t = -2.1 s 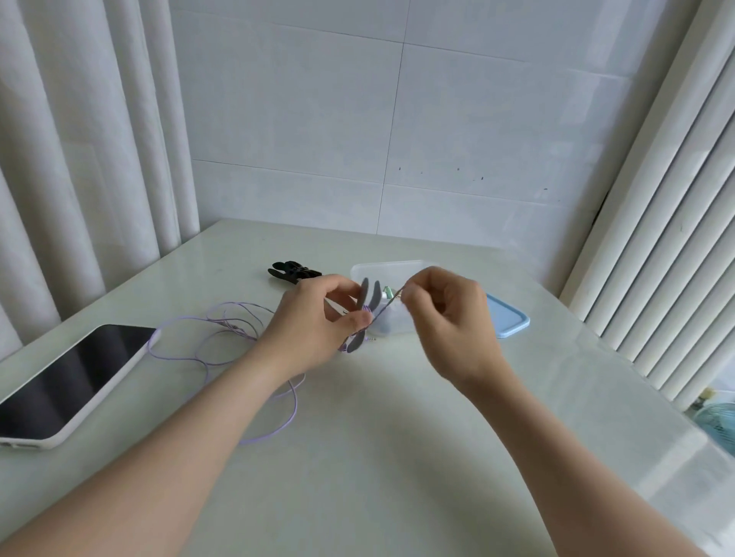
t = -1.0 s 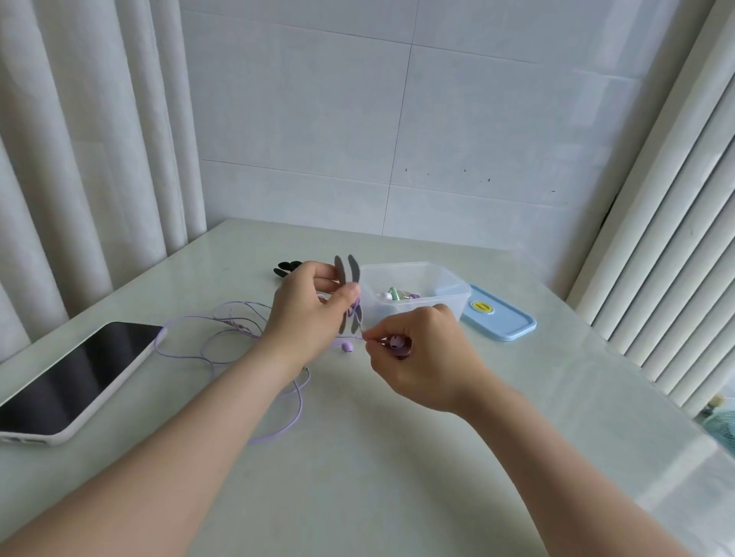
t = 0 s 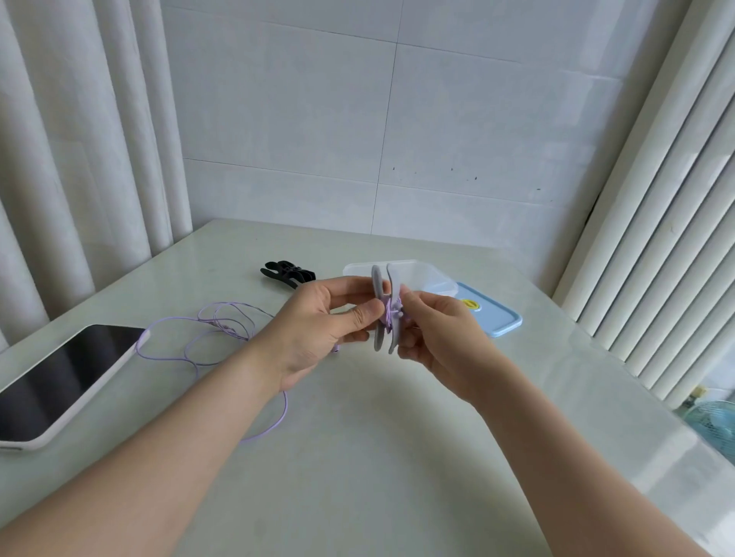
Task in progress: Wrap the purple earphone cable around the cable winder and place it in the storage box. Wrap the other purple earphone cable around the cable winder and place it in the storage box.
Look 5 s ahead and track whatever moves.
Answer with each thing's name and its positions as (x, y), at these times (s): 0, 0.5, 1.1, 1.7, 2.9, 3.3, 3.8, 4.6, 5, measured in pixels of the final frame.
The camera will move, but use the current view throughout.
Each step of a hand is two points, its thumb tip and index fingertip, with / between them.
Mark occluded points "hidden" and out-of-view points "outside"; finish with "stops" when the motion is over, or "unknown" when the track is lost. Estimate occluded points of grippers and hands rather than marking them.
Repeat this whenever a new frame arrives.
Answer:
gray cable winder with purple earphones: (387, 310) (374, 292) (452, 269) (408, 309) (393, 277) stops
purple earphones: (204, 340) (204, 340) (204, 340) (204, 340) (204, 340) (200, 334) (202, 333) (212, 334) (219, 336)
purple earphones: (280, 402) (280, 402) (280, 402) (280, 402) (280, 402) (279, 387) (280, 384) (251, 334) (253, 334)
clear plastic storage box: (400, 285) (400, 285) (395, 294) (397, 314) (383, 278) stops
left hand: (384, 304)/(390, 290) (362, 280)/(364, 290) (364, 308)/(368, 303) (375, 320)/(358, 321) (294, 325)/(311, 325) (323, 329)/(317, 345) (297, 307)/(296, 321) (366, 313)/(368, 316) (330, 327)/(360, 308)
right hand: (399, 289)/(391, 315) (363, 311)/(363, 305) (449, 282)/(461, 272) (428, 295)/(442, 304) (366, 335)/(359, 335) (377, 330)/(371, 316) (366, 352)/(364, 356) (374, 313)/(357, 285) (396, 280)/(401, 307)

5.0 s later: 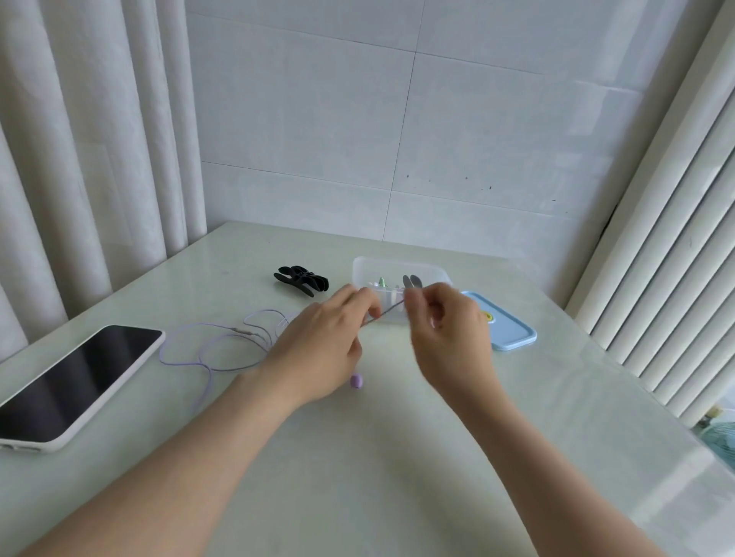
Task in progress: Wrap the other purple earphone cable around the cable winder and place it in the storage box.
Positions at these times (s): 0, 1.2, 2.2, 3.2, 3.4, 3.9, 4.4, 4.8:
purple earphones: (235, 342) (368, 346) (410, 348) (402, 352) (494, 378) (493, 381) (434, 304) (444, 326)
purple earphones: (270, 342) (265, 344) (316, 353) (320, 343) (320, 343) (321, 341) (326, 336) (322, 366)
left hand: (344, 336)/(375, 317) (374, 321)/(390, 341) (317, 263)/(312, 304) (288, 274)/(276, 279) (291, 274)/(289, 281) (271, 255)/(306, 277) (276, 263)/(275, 260) (342, 282)/(359, 300)
right hand: (412, 291)/(416, 318) (383, 319)/(391, 344) (469, 283)/(459, 285) (449, 366)/(418, 351) (402, 355)/(387, 357) (382, 357)/(377, 356) (452, 306)/(430, 320) (472, 284)/(452, 277)

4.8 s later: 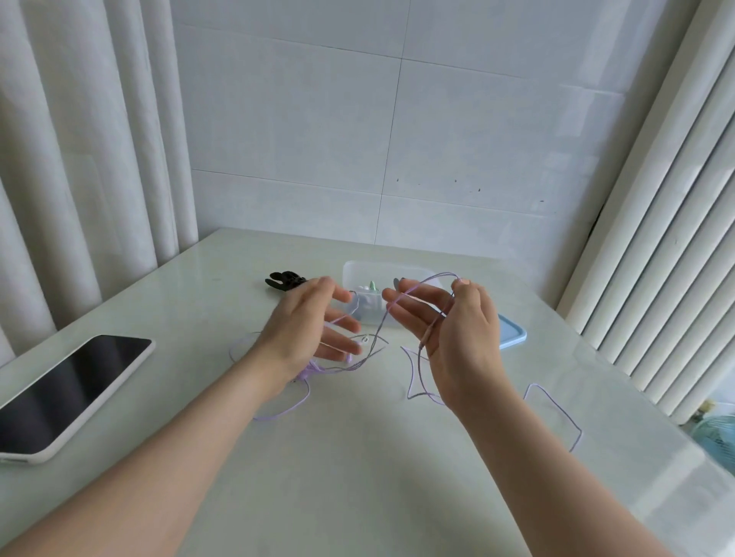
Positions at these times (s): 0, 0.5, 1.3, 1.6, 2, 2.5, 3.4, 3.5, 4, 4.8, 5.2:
purple earphones: (431, 327) (448, 367) (440, 373) (430, 384) (415, 430) (408, 438) (391, 408) (392, 408) (392, 408) (397, 433) (398, 412)
purple earphones: (308, 370) (330, 359) (321, 347) (316, 347) (311, 351) (317, 383) stops
black cable winder: (284, 281) (284, 281) (284, 281) (284, 281) (284, 281) (284, 281) (287, 278) (293, 277) (305, 269) (352, 307) (359, 308)
black cable winder: (301, 281) (301, 281) (301, 281) (301, 281) (301, 281) (301, 281) (301, 281) (301, 281) (317, 286) (306, 281) (306, 281)
left hand: (330, 287)/(348, 304) (347, 318)/(361, 310) (295, 301)/(319, 298) (266, 312)/(317, 273) (335, 364)/(368, 367) (352, 334)/(341, 332) (312, 298)/(299, 288) (306, 298)/(292, 286) (303, 294)/(293, 279) (392, 329)/(371, 332) (404, 327)/(400, 313)
right hand: (458, 286)/(438, 279) (487, 285)/(479, 283) (428, 291)/(422, 314) (395, 316)/(398, 335) (367, 403)/(372, 440) (400, 336)/(429, 365) (397, 317)/(380, 308) (395, 319)/(379, 311) (383, 306)/(385, 306) (398, 289)/(385, 298) (394, 305)/(386, 309)

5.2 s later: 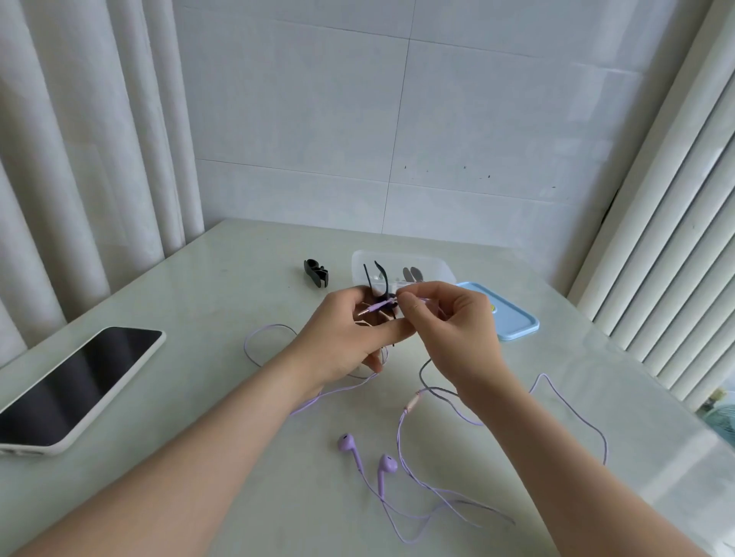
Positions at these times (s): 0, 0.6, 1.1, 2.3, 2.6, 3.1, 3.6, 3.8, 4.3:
purple earphones: (412, 403) (414, 403) (417, 379) (422, 384) (413, 385) (407, 385) (421, 377) (421, 384) (414, 401)
black cable winder: (380, 297) (377, 297) (383, 301) (389, 294) (368, 280) (388, 294) (410, 309) (417, 311) (379, 279)
left hand: (418, 317)/(413, 303) (377, 290)/(388, 312) (374, 296)/(395, 310) (382, 293)/(396, 294) (361, 277)/(373, 283) (388, 290)/(399, 284) (398, 313)/(412, 320) (403, 313)/(415, 302) (370, 276)/(380, 284)
right hand: (407, 294)/(399, 298) (397, 298)/(391, 304) (402, 300)/(397, 310) (412, 295)/(406, 312) (392, 324)/(380, 336) (402, 293)/(395, 314) (452, 277)/(442, 298) (450, 277)/(443, 294) (405, 315)/(395, 333)

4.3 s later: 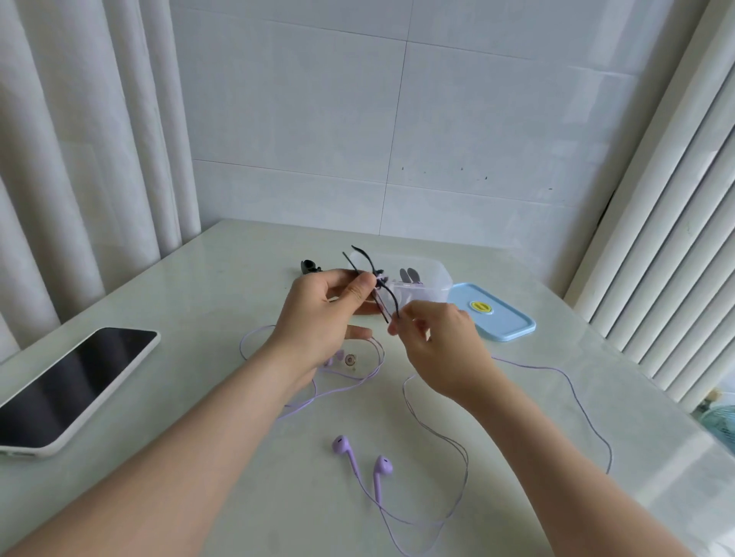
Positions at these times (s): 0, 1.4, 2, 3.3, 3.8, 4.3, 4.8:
purple earphones: (410, 402) (411, 412) (411, 405) (415, 425) (413, 425) (412, 428) (424, 429)
black cable winder: (374, 280) (366, 282) (395, 322) (395, 312) (368, 287) (385, 310) (399, 326)
left hand: (367, 277)/(376, 285) (363, 282)/(367, 285) (388, 326)/(397, 316) (389, 314)/(397, 306) (370, 290)/(367, 289) (394, 314)/(389, 307) (395, 322)/(405, 313)
right hand: (401, 316)/(391, 334) (391, 333)/(378, 349) (430, 292)/(423, 297) (428, 314)/(414, 329) (367, 330)/(369, 357) (410, 295)/(402, 317) (431, 282)/(417, 279)

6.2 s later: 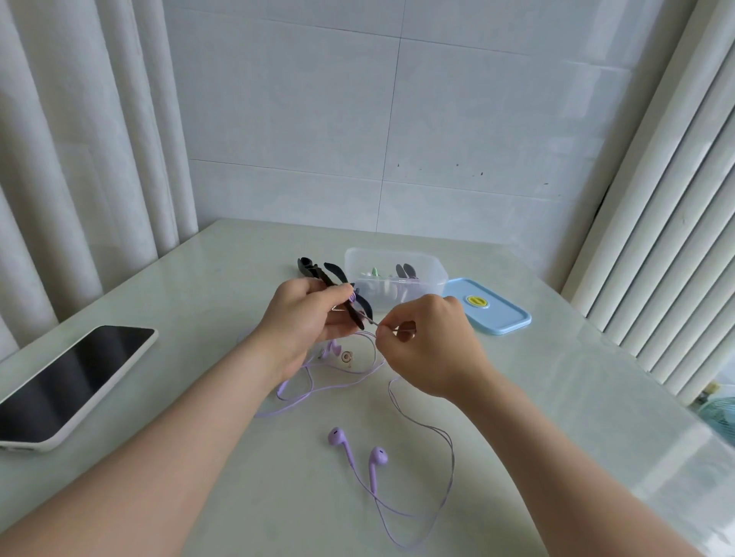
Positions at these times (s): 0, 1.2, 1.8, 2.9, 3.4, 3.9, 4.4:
purple earphones: (425, 426) (458, 424) (460, 417) (457, 496) (470, 463) (459, 453) (436, 452)
black cable winder: (349, 295) (356, 263) (357, 299) (343, 270) (367, 302) (394, 316) (380, 280)
left hand: (348, 289)/(350, 300) (344, 262)/(359, 264) (359, 300)/(358, 291) (346, 272)/(343, 269) (377, 299)/(362, 300) (387, 321)/(394, 313) (376, 287)/(383, 279)
right hand: (386, 331)/(381, 347) (417, 322)/(410, 334) (422, 272)/(442, 310) (370, 332)/(353, 333) (403, 283)/(399, 300) (420, 274)/(419, 279) (414, 296)/(407, 314)

